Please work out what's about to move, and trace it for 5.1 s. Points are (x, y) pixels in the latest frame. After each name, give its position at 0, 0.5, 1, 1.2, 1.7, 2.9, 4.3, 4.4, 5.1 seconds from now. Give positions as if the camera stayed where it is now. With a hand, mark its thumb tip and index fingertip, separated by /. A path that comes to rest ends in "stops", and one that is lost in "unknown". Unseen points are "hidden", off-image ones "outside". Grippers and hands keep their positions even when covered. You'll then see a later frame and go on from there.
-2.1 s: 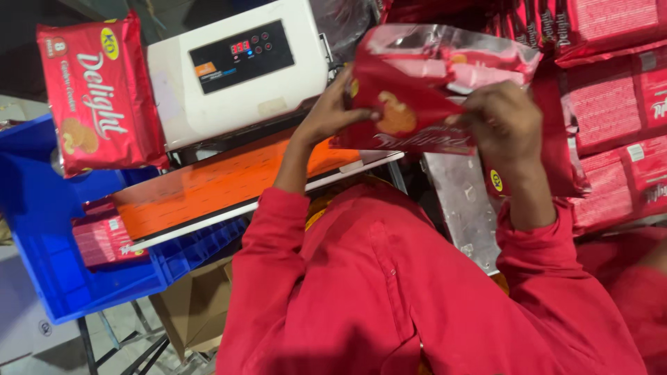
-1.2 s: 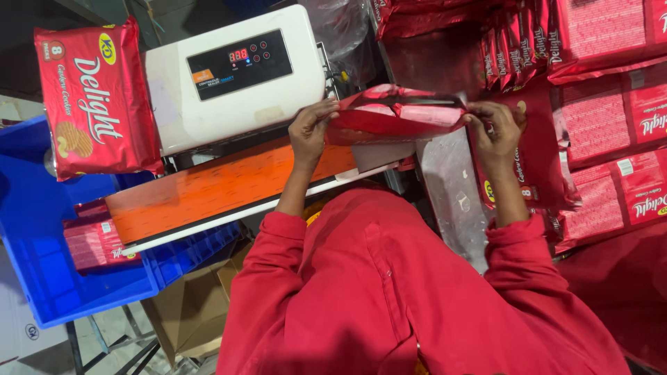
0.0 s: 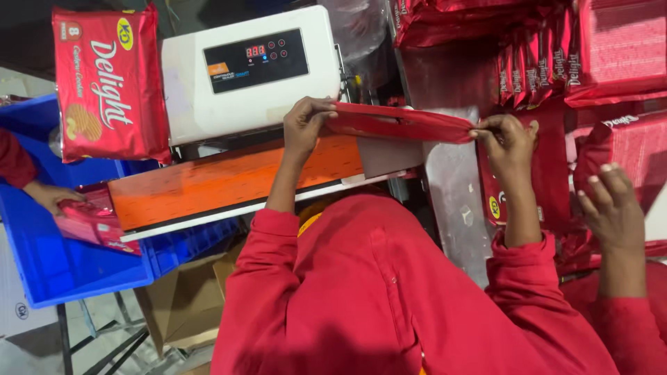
red Delight cookie packet: (401, 123) (411, 128) (400, 129) (406, 131) (400, 147) (396, 153) (391, 137) (379, 141) (305, 155)
left hand: (325, 114)/(331, 111) (335, 121)/(338, 117) (329, 112)/(336, 107) (328, 121)/(333, 117) (313, 137)/(318, 134) (335, 128)/(338, 126) (325, 117)/(328, 127) (311, 120)/(315, 124) (218, 140)/(224, 138)
right hand: (476, 135)/(483, 135) (494, 125)/(494, 127) (479, 117)/(482, 118) (490, 132)/(493, 133) (494, 154)/(494, 151) (445, 100)/(444, 95) (438, 73)/(435, 70) (426, 78)/(421, 73) (362, 82)/(369, 66)

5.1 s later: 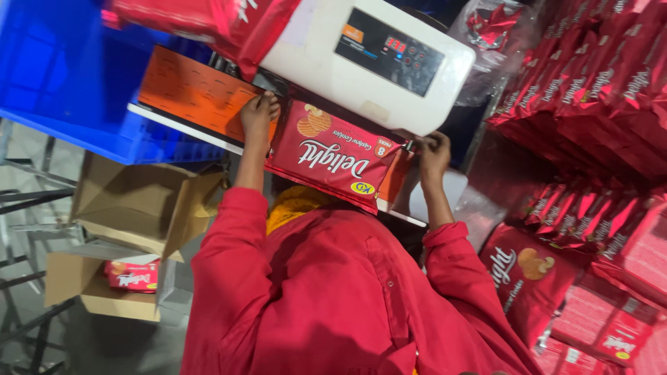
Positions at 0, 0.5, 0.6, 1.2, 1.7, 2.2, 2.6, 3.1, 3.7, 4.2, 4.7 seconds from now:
red Delight cookie packet: (333, 154) (321, 134) (319, 128) (267, 99) (212, 74) (179, 97) (164, 94) (200, 65) stops
red Delight cookie packet: hidden hidden hidden hidden hidden hidden hidden (562, 306) (549, 281) (595, 277) (536, 219)
left hand: (269, 87)/(274, 89) (257, 113)/(214, 111) (256, 111)/(208, 113) (225, 98)/(180, 115) (181, 79)/(189, 77) (212, 100)/(228, 89) (161, 115)/(175, 97) (216, 15)/(206, 3) (324, 39)/(263, 31) (492, 177)/(509, 138) (484, 201)/(498, 175)
right hand: (417, 130)/(430, 122) (480, 167)/(497, 169) (493, 168)/(507, 172) (513, 172)/(526, 175) (517, 176)/(534, 177) (528, 135)/(527, 138) (539, 153)/(558, 153) (506, 246)/(519, 251) (554, 293)/(562, 302) (607, 309)/(610, 315) (548, 235)/(558, 229)

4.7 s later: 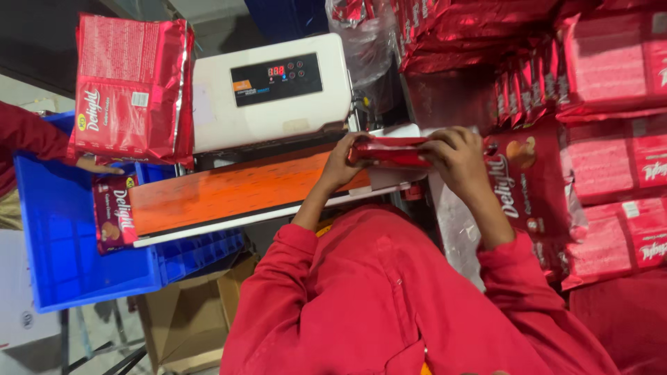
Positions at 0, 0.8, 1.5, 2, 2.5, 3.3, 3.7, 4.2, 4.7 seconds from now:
red Delight cookie packet: (401, 152) (417, 148) (411, 151) (398, 179) (402, 175) (424, 163) (420, 152) (390, 157) (331, 169)
left hand: (375, 163)/(368, 138) (348, 131)/(351, 128) (342, 136)/(347, 131) (342, 147)/(339, 149) (350, 150)/(347, 152) (364, 139)/(367, 141) (362, 125)/(362, 139) (326, 136)/(327, 147) (265, 145)/(265, 154)
right hand: (426, 156)/(426, 147) (497, 146)/(501, 136) (490, 149)/(487, 144) (449, 128)/(446, 126) (451, 125)/(448, 120) (476, 118)/(472, 116) (475, 102)/(469, 101) (439, 100)/(435, 98) (375, 112)/(376, 110)

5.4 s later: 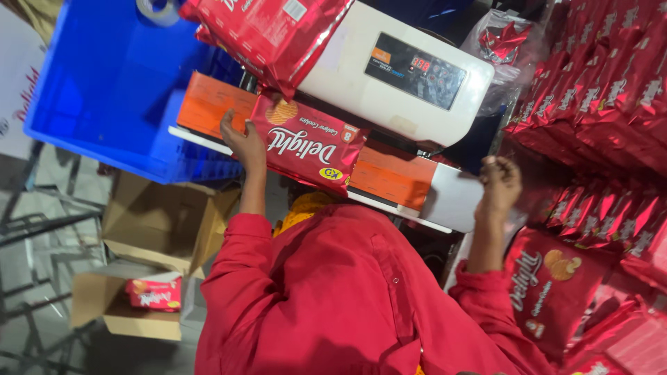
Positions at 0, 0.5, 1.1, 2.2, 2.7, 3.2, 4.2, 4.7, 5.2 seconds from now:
red Delight cookie packet: (305, 144) (246, 120) (188, 91) (118, 74) (161, 72) stops
red Delight cookie packet: hidden hidden hidden hidden (487, 374) (460, 365) (466, 340) (483, 231) (474, 195)
left hand: (248, 118)/(230, 108) (210, 107)/(152, 115) (160, 92)/(153, 88) (113, 78)/(145, 75) (262, 31)/outside (413, 93)/(418, 66) (392, 287)/(441, 282) (418, 173)/(442, 148) (407, 157)/(425, 137)
right hand: (491, 155)/(499, 154) (414, 359)/(384, 325) (308, 308)/(318, 306) (258, 308)/(260, 278) (475, 264)/(493, 271) outside (476, 324)/(473, 316) (468, 216)/(457, 215) (478, 237)/(515, 231)

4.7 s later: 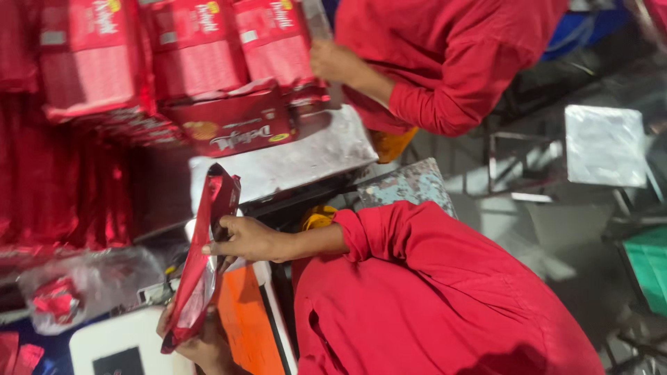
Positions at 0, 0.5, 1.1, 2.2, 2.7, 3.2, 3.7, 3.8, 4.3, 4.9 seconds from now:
red Delight cookie packet: (202, 258) (183, 264) (158, 260) (156, 229) (181, 243) (206, 245) (198, 230) (197, 229) (191, 229) (179, 251)
left hand: (211, 305)/(174, 308) (215, 298)/(187, 298) (180, 305)/(175, 306) (180, 295)/(178, 294) (203, 311)/(197, 309) (214, 284)/(220, 284) (213, 271)/(215, 267) (213, 270)/(215, 266) (203, 267)/(206, 263) (202, 286)/(212, 285)
right hand: (210, 251)/(221, 246) (227, 211)/(196, 193) (195, 165)/(191, 167) (201, 137)/(198, 141) (201, 134)/(200, 139) (170, 184)/(170, 187) (178, 162)/(175, 164) (177, 161)/(175, 162) (176, 154)/(172, 158) (162, 172)/(155, 178)

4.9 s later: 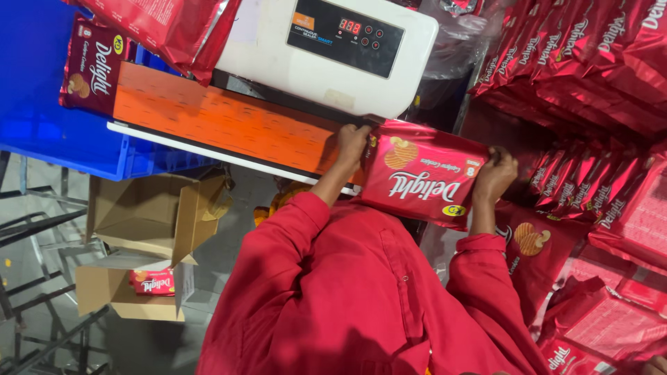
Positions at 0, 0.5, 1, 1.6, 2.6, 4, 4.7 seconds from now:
red Delight cookie packet: (425, 175) (362, 162) (297, 146) (210, 124) (96, 93) stops
red Delight cookie packet: (532, 255) (532, 255) (532, 255) (507, 256) (493, 238) (435, 190) (437, 184)
left hand: (372, 124)/(366, 134) (307, 103)/(304, 108) (223, 94)/(220, 85) (311, 150)/(304, 129) (363, 169)/(364, 148) (383, 149)/(387, 139) (381, 132)/(389, 131)
right hand: (497, 152)/(496, 144) (438, 132)/(437, 131) (403, 121)/(415, 119) (535, 259)/(563, 276) (508, 254)/(511, 255) (490, 222)/(499, 219) (507, 221)/(507, 215)

